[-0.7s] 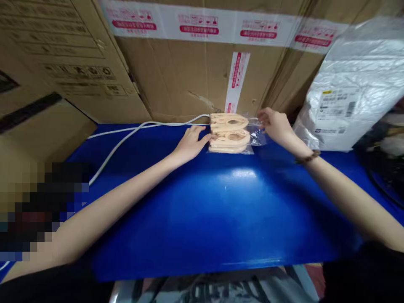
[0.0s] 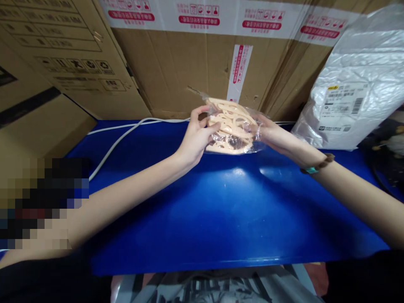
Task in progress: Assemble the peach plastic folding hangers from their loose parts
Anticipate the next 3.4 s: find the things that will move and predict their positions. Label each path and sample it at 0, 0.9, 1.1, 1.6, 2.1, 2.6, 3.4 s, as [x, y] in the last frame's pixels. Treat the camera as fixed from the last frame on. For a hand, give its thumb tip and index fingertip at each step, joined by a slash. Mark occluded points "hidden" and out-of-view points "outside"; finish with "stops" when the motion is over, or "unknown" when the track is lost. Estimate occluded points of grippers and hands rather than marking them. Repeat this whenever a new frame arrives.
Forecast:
clear plastic bag: [231, 126] [158, 114] [225, 143] [343, 187] [356, 190] [361, 187] [361, 187]
clear plastic bag: [235, 119] [235, 119] [234, 123] [231, 135] [226, 133] [219, 163] [156, 163]
bunch of peach folding hangers: [230, 128] [245, 206] stops
bunch of peach folding hangers: [228, 135] [228, 135] [228, 135] [229, 134] [221, 133] [212, 165] [235, 166]
left hand: [221, 125]/[212, 109] [114, 131]/[109, 93] [192, 137]/[182, 104] [221, 129]/[216, 126] [209, 125]/[209, 120] [195, 157]/[182, 130] [135, 145]/[129, 113]
right hand: [240, 123]/[236, 118] [255, 154]/[249, 148] [270, 138]/[259, 131] [352, 161]/[367, 151] [319, 165]/[319, 151] [256, 143]/[248, 138] [242, 162]/[246, 160]

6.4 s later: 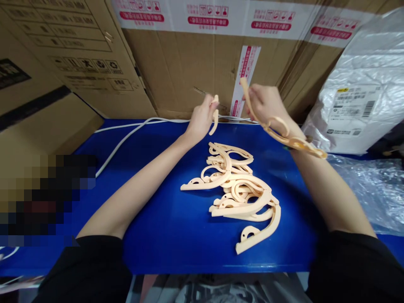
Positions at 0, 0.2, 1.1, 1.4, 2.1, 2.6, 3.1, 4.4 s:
peach hanger hook: [279, 125] [305, 112] [229, 118] [223, 119] [220, 118] [229, 115] [227, 130] [226, 134]
peach curved hanger arm: [249, 99] [272, 80] [243, 105] [261, 124] [264, 139] stops
peach curved hanger arm: [297, 144] [264, 134] [219, 110] [220, 113] [230, 117] [241, 104] [266, 85] [234, 109]
peach hanger end piece: [215, 116] [203, 131] hidden hidden hidden hidden hidden hidden
peach hanger end piece: hidden [266, 154] [214, 129] [216, 131] [221, 134] [261, 139] [247, 138] [222, 122]
left hand: [216, 102]/[218, 109] [209, 118]/[207, 118] [233, 125]/[241, 113] [226, 127]/[232, 120] [223, 104]/[227, 112] [229, 103]/[224, 117] [233, 117]/[226, 127] [229, 104]/[230, 118]
right hand: [245, 91]/[242, 103] [277, 68]/[266, 74] [237, 106]/[236, 108] [244, 116]/[247, 126] [226, 109]/[229, 120] [244, 103]/[243, 108] [271, 78]/[265, 74] [238, 111]/[232, 111]

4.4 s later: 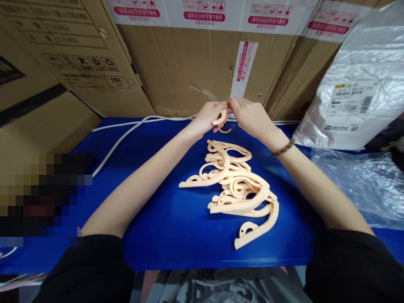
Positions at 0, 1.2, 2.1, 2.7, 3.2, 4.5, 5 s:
peach hanger hook: hidden hidden hidden hidden hidden [302, 115] [325, 113]
peach curved hanger arm: [232, 106] [263, 127] [261, 129] [259, 132] stops
peach curved hanger arm: hidden hidden hidden hidden hidden [251, 105] [271, 94]
peach curved hanger arm: hidden hidden hidden hidden hidden [303, 150] [266, 142]
peach hanger end piece: [220, 119] [219, 121] hidden hidden hidden hidden [201, 133]
peach hanger end piece: hidden hidden hidden hidden hidden [214, 104] [205, 134]
peach hanger end piece: hidden hidden hidden hidden hidden [325, 149] [272, 161]
left hand: [227, 101]/[228, 115] [221, 130]/[222, 128] [228, 133]/[229, 135] [227, 129]/[227, 135] [213, 107]/[221, 119] [219, 91]/[221, 111] [204, 113]/[202, 112]
right hand: [237, 108]/[230, 108] [278, 140]/[266, 136] [255, 135]/[259, 127] [228, 161]/[238, 155] [219, 153]/[224, 144] [247, 95]/[242, 105] [268, 81]/[262, 79]

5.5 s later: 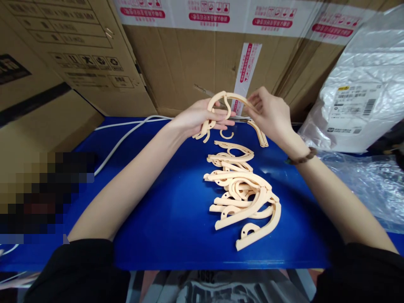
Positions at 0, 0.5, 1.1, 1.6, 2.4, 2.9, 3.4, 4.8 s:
peach hanger hook: [225, 109] hidden hidden [218, 117] [234, 109] [229, 131] stops
peach curved hanger arm: [241, 98] [253, 125] [261, 130] [257, 138] stops
peach curved hanger arm: [213, 102] [223, 114] [215, 116] [222, 120] [255, 107] [279, 87] [247, 102] [266, 138]
peach hanger end piece: hidden hidden hidden [210, 133] [290, 149] [263, 144] [226, 120] [194, 121]
left hand: [228, 118]/[229, 107] [220, 130]/[229, 120] [228, 97]/[220, 113] [222, 106]/[219, 114] [231, 104]/[232, 117] [233, 121]/[225, 130] [233, 107]/[235, 114] [198, 125]/[191, 131]
right hand: [247, 107]/[249, 101] [248, 116]/[246, 121] [252, 124]/[264, 120] [244, 120]/[252, 121] [254, 98]/[248, 109] [281, 78]/[278, 77] [256, 106]/[254, 101] [271, 142]/[262, 137]

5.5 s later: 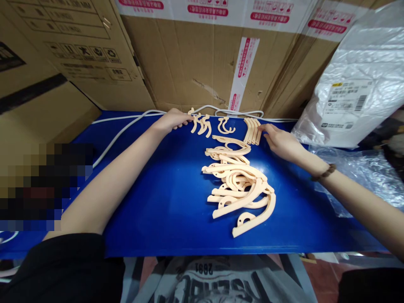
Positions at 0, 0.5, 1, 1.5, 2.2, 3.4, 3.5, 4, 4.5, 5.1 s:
peach hanger hook: hidden hidden [231, 143] [236, 137] [311, 107] [233, 117] [234, 117] [228, 118] [222, 119] [217, 116]
peach curved hanger arm: hidden hidden [228, 134] [240, 92] [260, 100] [248, 104] [245, 105] [259, 118] [263, 130] [261, 131]
peach curved hanger arm: hidden hidden hidden hidden [277, 141] [219, 108] [219, 108] [228, 114] [220, 118] [230, 116]
peach hanger end piece: hidden hidden hidden [236, 111] [210, 116] hidden hidden hidden hidden hidden
peach hanger end piece: hidden hidden hidden hidden [284, 157] [213, 129] [214, 129] hidden hidden [223, 132]
right hand: [264, 135]/[257, 129] [230, 137]/[233, 137] [232, 131]/[232, 133] [247, 99]/[242, 93] [257, 89]/[248, 102] [256, 106]/[257, 106] [250, 109]/[251, 107] [254, 112]/[250, 117] [262, 121]/[265, 124] [256, 112]/[259, 116]

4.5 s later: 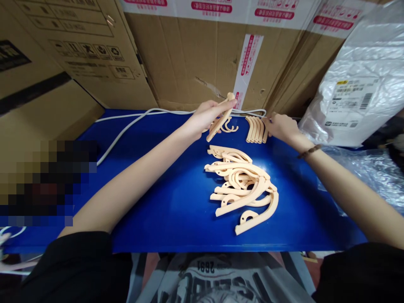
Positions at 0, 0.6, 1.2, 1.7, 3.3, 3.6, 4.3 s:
peach hanger hook: [224, 118] [219, 114] [233, 114] [236, 123] [236, 129] stops
peach curved hanger arm: [222, 116] [233, 114] [265, 116] [280, 106] [268, 101] [270, 122] hidden
peach hanger end piece: hidden [226, 130] [276, 157] [314, 153] [205, 115] [201, 118] [200, 118]
left hand: [236, 98]/[226, 112] [225, 98]/[226, 107] [236, 100]/[239, 110] [234, 117]/[233, 126] [207, 112]/[210, 116] [206, 117]/[201, 118] [218, 144]/[222, 139]
right hand: [264, 119]/[268, 122] [259, 111]/[262, 115] [251, 101]/[251, 102] [277, 86]/[266, 91] [270, 105]/[268, 105] [273, 124]/[271, 123] unknown

